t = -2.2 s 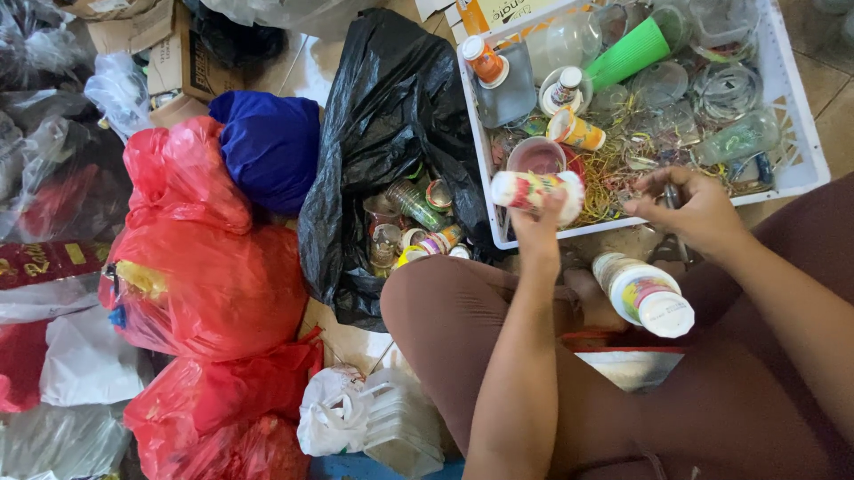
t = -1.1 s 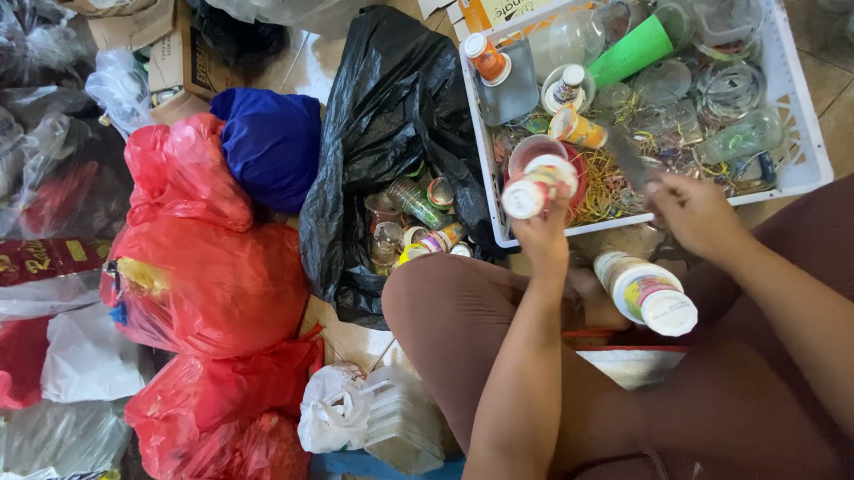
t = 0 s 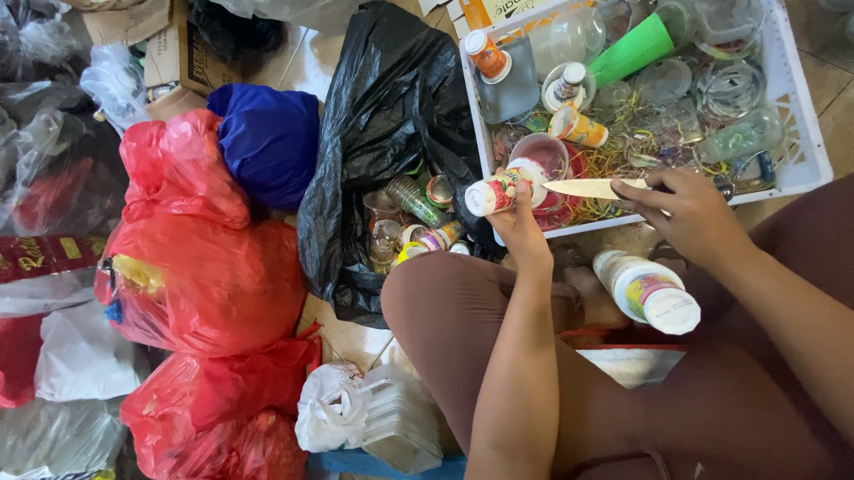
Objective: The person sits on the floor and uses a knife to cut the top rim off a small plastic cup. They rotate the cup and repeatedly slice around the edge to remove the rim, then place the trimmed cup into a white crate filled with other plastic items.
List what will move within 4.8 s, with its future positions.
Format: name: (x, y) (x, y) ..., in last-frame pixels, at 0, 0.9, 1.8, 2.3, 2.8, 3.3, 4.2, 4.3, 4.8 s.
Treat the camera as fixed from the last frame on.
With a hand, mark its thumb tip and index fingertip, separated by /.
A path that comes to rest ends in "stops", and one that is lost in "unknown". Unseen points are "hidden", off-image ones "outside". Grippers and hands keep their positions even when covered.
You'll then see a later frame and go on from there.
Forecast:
metal kitchen knife: (622, 189) (622, 187) (624, 184) (627, 177) (626, 183) (629, 178) stops
left hand: (523, 188)/(494, 174) (524, 187)/(500, 174) (521, 186)/(506, 167) (532, 186)/(520, 164) (520, 186)/(495, 167) (535, 185)/(504, 163) (537, 184)/(512, 158) stops
right hand: (639, 210)/(616, 184) (638, 209)/(617, 182) (639, 205)/(620, 181) (639, 198)/(624, 174) (640, 202)/(624, 180) (646, 198)/(628, 175) stops

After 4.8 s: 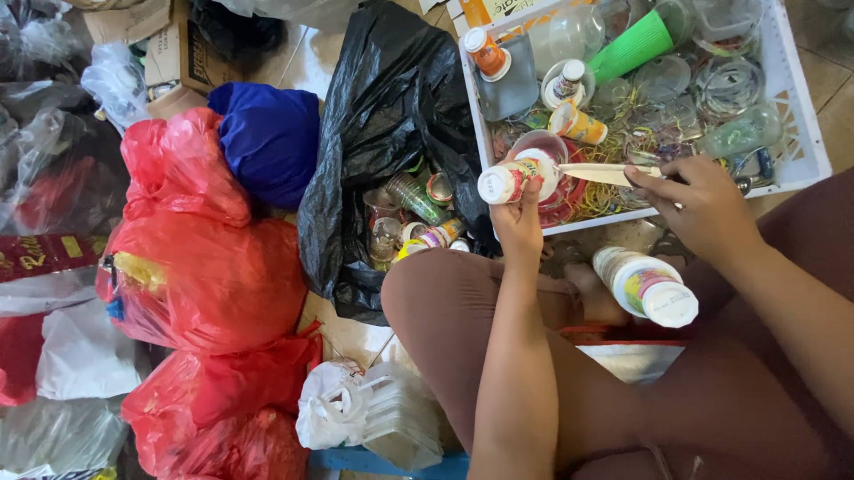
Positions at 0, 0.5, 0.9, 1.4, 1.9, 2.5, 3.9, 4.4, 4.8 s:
left hand: (536, 182)/(513, 157) (536, 181)/(524, 159) (527, 182)/(511, 160) (515, 184)/(492, 167) (514, 184)/(490, 168) (520, 182)/(498, 166) (529, 181)/(507, 164) (530, 183)/(514, 171) (528, 183)/(500, 166)

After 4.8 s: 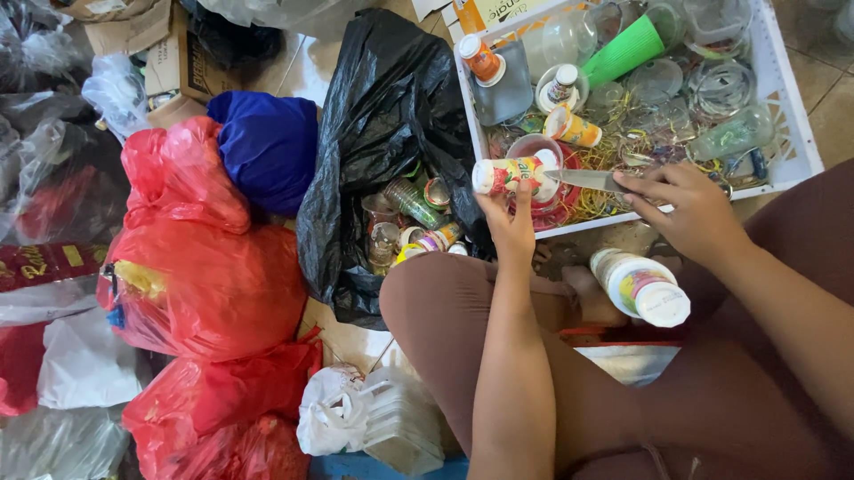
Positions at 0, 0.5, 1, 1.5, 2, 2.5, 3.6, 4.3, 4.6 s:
small white plastic cup with colorful label: (514, 176) (513, 181) (521, 193) (508, 190) (510, 189) (511, 188) (555, 186) (603, 193) (593, 191)
metal kitchen knife: (622, 183) (622, 185) (620, 192) (614, 196) (619, 189) (621, 188) (662, 155) stops
left hand: (523, 187)/(496, 171) (518, 189)/(480, 173) (522, 185)/(484, 186) (503, 186)/(471, 188) (506, 187)/(471, 187) (511, 189)/(476, 187) (568, 193)/(523, 184) (629, 203)/(598, 199) (618, 197)/(584, 196)
right hand: (630, 199)/(618, 177) (631, 202)/(618, 180) (631, 208)/(614, 186) (626, 210)/(609, 189) (628, 206)/(615, 184) (629, 204)/(616, 183) (632, 195)/(649, 181) (643, 192)/(648, 151) (640, 198)/(647, 152)

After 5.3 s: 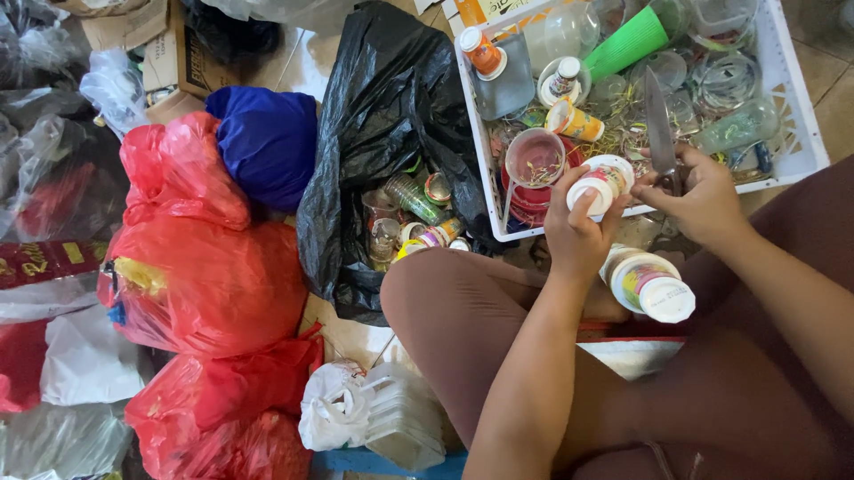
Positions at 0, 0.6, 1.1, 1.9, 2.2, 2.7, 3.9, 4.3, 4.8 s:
small white plastic cup with colorful label: (599, 187) (613, 189) (582, 185) (558, 181) (531, 187) (519, 180) (519, 182) (521, 182) (510, 180)
metal kitchen knife: (664, 157) (663, 163) (685, 146) (669, 152) (641, 184) (623, 205) (628, 210) (627, 207) (631, 197)
left hand: (625, 193)/(590, 194) (623, 202)/(619, 185) (603, 190)/(566, 178) (559, 184)/(541, 176) (519, 190)/(528, 175) (525, 185)/(493, 164) (529, 186)/(493, 163) (529, 184)/(494, 167) (518, 180)/(482, 170)
right hand: (642, 194)/(645, 153) (641, 201)/(653, 174) (661, 180)/(664, 146) (669, 164)/(654, 154) (651, 184)/(642, 200) (638, 207)/(618, 189) (648, 209)/(642, 209) (647, 209)/(638, 210) (650, 201)/(640, 202)

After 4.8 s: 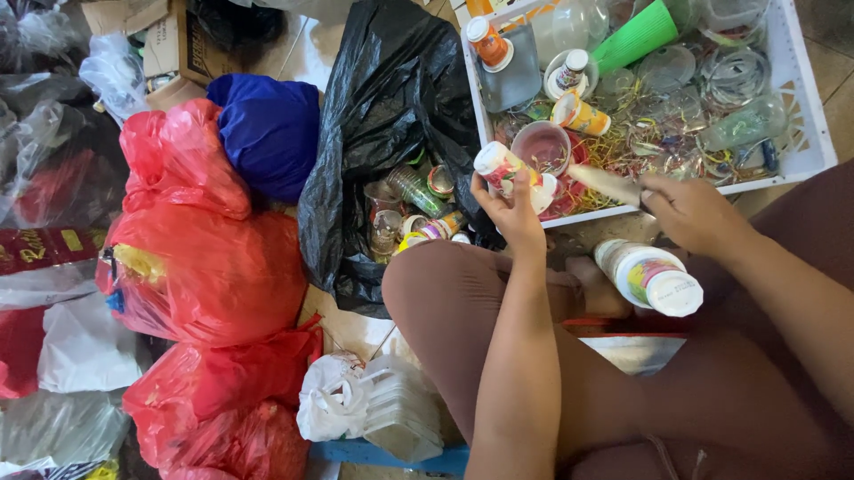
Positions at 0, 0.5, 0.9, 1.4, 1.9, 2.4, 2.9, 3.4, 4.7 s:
small white plastic cup with colorful label: (512, 175) (575, 180) (541, 178) (537, 180) (526, 181) (541, 181) (552, 178) (517, 175) (519, 175)
metal kitchen knife: (634, 193) (642, 165) (625, 172) stops
left hand: (521, 175)/(484, 164) (594, 189)/(559, 168) (565, 181)/(519, 168) (560, 183)/(512, 169) (545, 184)/(507, 167) (555, 185)/(534, 163) (571, 179)/(538, 159) (531, 178)/(504, 154) (533, 181)/(506, 160)
right hand: (652, 198)/(642, 200) (658, 180)/(642, 159) (640, 199)/(623, 171) (646, 194)/(626, 169) (641, 196)/(623, 173) (643, 194)/(626, 170) (645, 185)/(630, 159) (643, 193)/(623, 170) (646, 189)/(626, 167)

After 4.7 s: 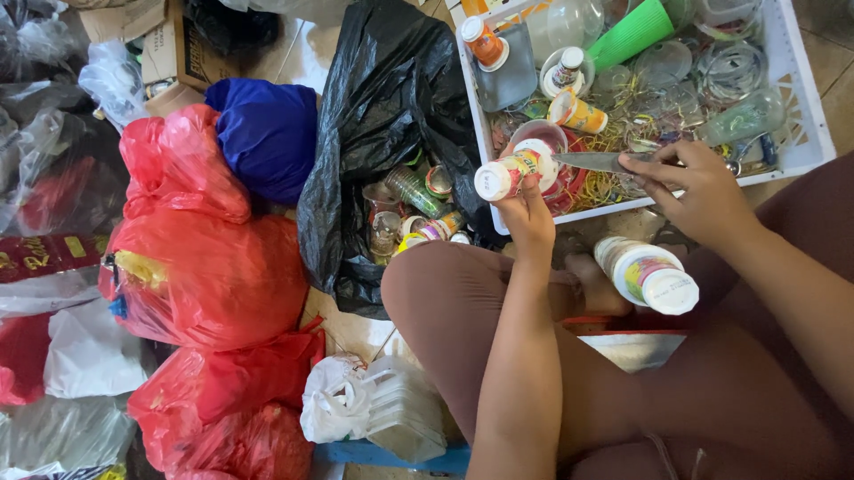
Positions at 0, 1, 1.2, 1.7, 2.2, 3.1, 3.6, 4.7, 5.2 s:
small white plastic cup with colorful label: (515, 172) (599, 183) (597, 183) (602, 192) (599, 191) (600, 191) (604, 193) (596, 197) (594, 191)
metal kitchen knife: (627, 163) (664, 147) (663, 148) (659, 160) (657, 164) (648, 164) (649, 168) (639, 161) (648, 164)
left hand: (530, 177)/(503, 157) (618, 197)/(584, 162) (615, 197)/(582, 162) (620, 208)/(585, 170) (618, 205)/(583, 170) (617, 203)/(582, 167) (627, 209)/(591, 177) (624, 208)/(582, 177) (614, 199)/(580, 169)
right hand: (644, 184)/(623, 162) (642, 187)/(651, 147) (642, 184)/(652, 147) (638, 189)/(642, 168) (637, 192)/(643, 174) (634, 198)/(636, 168) (632, 195)/(639, 166) (626, 191)/(632, 169) (633, 193)/(637, 166)

